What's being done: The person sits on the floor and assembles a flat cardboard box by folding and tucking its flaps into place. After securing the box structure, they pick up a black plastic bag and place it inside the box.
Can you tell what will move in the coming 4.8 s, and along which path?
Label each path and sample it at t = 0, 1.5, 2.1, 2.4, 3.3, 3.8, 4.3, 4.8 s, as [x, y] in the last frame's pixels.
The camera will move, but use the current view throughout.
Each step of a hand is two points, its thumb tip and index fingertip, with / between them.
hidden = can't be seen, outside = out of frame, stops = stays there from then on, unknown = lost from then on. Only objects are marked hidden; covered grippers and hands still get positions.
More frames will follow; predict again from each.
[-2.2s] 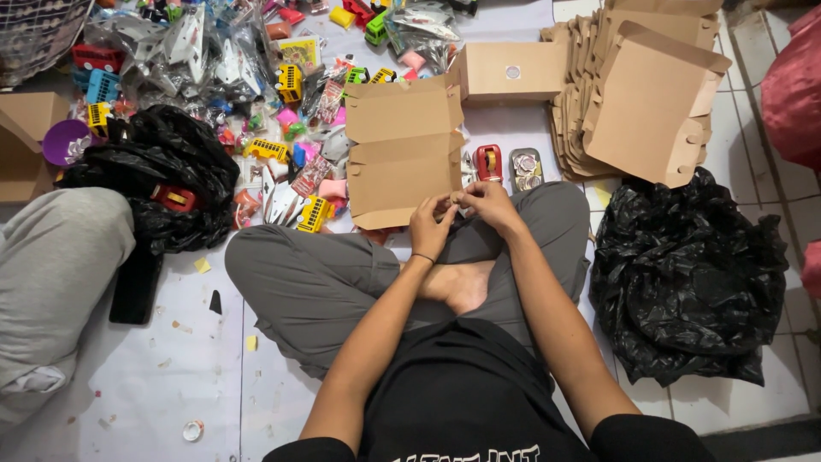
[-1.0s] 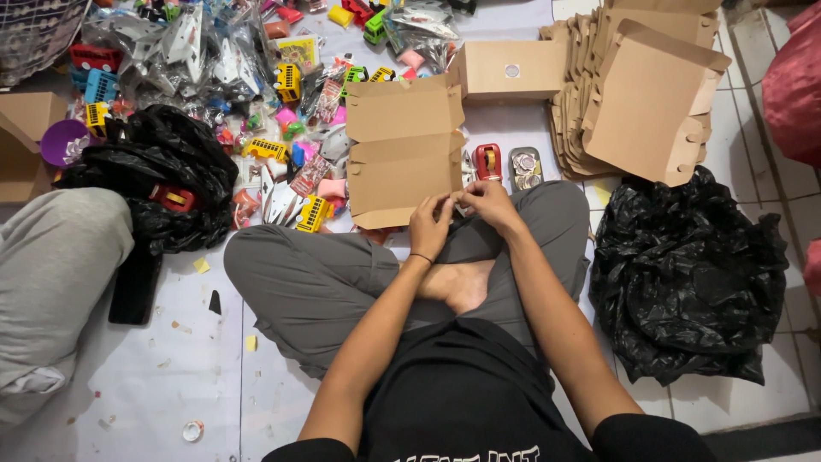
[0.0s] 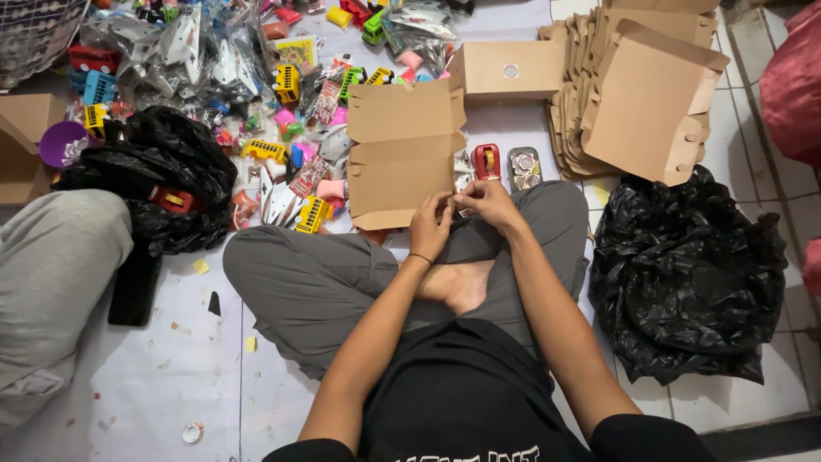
left hand: [449, 208]/[452, 193] [451, 210]/[453, 193] [451, 208]/[452, 200] [444, 203]/[446, 197] [356, 206]/[348, 203] [363, 209]/[358, 205] [357, 204]/[353, 200] [379, 212]/[368, 202]
right hand: [453, 198]/[456, 196] [450, 203]/[455, 202] [460, 200]/[464, 200] [465, 200]/[467, 201] [368, 241]/[373, 222] [372, 235]/[374, 231] [373, 231]/[376, 228] [384, 218]/[386, 216]

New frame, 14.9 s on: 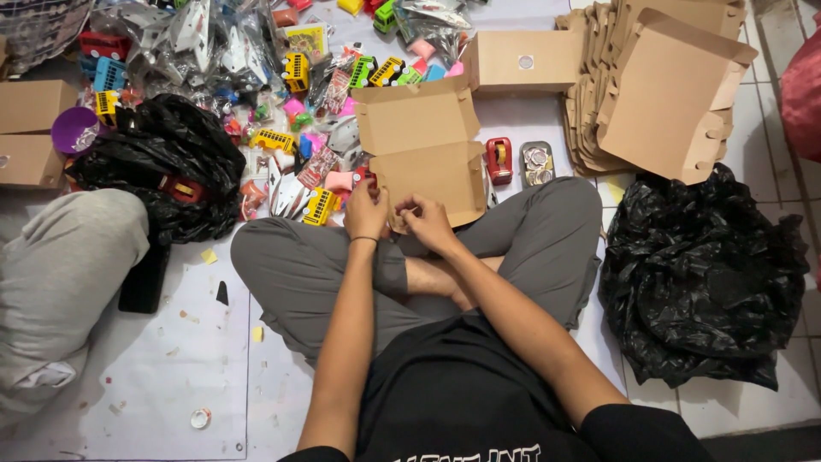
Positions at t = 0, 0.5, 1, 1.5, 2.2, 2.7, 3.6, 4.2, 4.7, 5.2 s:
flat brown cardboard box blank: [422, 151] [428, 153] [434, 155] [432, 157] [432, 163] [429, 164] [427, 170] [433, 169] [424, 178] [422, 182]
left hand: [387, 192]/[376, 184] [382, 174]/[378, 159] [391, 181]/[396, 159] [392, 183]/[398, 165] [399, 191]/[397, 175] [396, 191]/[386, 184] [389, 188]/[379, 178] [397, 188]/[384, 179] [377, 165]/[372, 163] [371, 173]/[361, 162]
right hand: [402, 212]/[397, 207] [402, 212]/[397, 208] [408, 181]/[416, 167] [397, 156]/[398, 149] [411, 179]/[412, 176] [408, 187]/[410, 185] [498, 130]/[500, 127] [482, 155]/[490, 142] [480, 160]/[479, 150] [475, 163]/[476, 158]

